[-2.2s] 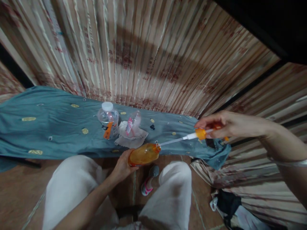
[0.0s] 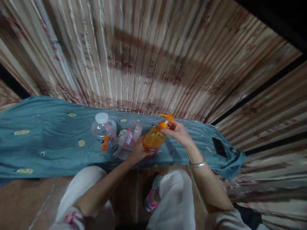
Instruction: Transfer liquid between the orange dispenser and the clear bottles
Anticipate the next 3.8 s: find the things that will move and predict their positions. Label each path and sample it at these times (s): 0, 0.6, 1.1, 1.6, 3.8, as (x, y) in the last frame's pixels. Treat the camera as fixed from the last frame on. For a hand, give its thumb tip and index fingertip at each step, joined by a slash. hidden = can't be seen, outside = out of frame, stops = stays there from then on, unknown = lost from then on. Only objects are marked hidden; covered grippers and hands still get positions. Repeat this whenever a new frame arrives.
orange pump head with tube: (166, 121) (166, 122) (161, 124) stops
right hand: (160, 132)/(160, 125) (157, 133)/(158, 123) (153, 132)/(151, 126) (149, 134)/(153, 125) (154, 133)/(156, 126)

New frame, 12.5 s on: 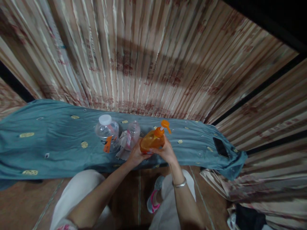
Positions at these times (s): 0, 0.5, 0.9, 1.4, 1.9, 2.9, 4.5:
orange dispenser bottle: (152, 141) (161, 142) (173, 127) (175, 123) stops
orange pump head with tube: (163, 128) (176, 124) (186, 111) (186, 108) stops
left hand: (152, 155)/(148, 140) (152, 159)/(147, 138) (151, 160)/(147, 140) (147, 158)/(148, 144) (148, 159)/(149, 146) (127, 166)/(128, 157) (118, 138)/(103, 125)
right hand: (148, 149)/(154, 134) (160, 144)/(167, 136) (172, 127)/(180, 123) (173, 121)/(181, 119) (172, 121)/(182, 117) (155, 135)/(159, 129) unknown

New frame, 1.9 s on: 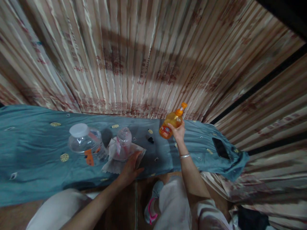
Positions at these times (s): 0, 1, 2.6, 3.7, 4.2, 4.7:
white bottle cap: (79, 130) (79, 130) hidden (64, 131) (118, 124) (139, 145)
left hand: (141, 168)/(143, 153) (112, 186)/(114, 173) (102, 149)/(85, 134) (102, 150)/(87, 136) (102, 150)/(85, 134) (102, 149)/(84, 134)
right hand: (168, 123)/(178, 119) (147, 142)/(152, 134) unknown

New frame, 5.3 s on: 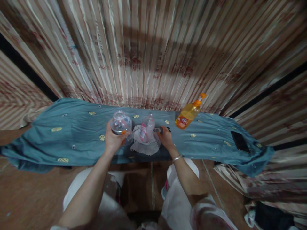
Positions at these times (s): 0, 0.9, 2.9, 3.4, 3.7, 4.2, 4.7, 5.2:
large clear bottle with orange label: (121, 126) (133, 146) (160, 129) (159, 124) (162, 124) (164, 122) (166, 121) (166, 120)
small clear bottle with pink label: (148, 128) (148, 128) (142, 128) (142, 127) (143, 127) (145, 128) stops
left hand: (130, 130)/(115, 119) (143, 157)/(126, 136) (146, 135)/(137, 122) (145, 135)/(137, 122) (146, 136)/(138, 122) (147, 136)/(140, 122) stops
right hand: (158, 132)/(158, 128) (135, 170)/(150, 144) (152, 136)/(161, 131) (158, 134)/(163, 120) (164, 134)/(166, 117) (169, 132)/(168, 116) (172, 130)/(170, 115) (173, 129)/(170, 114)

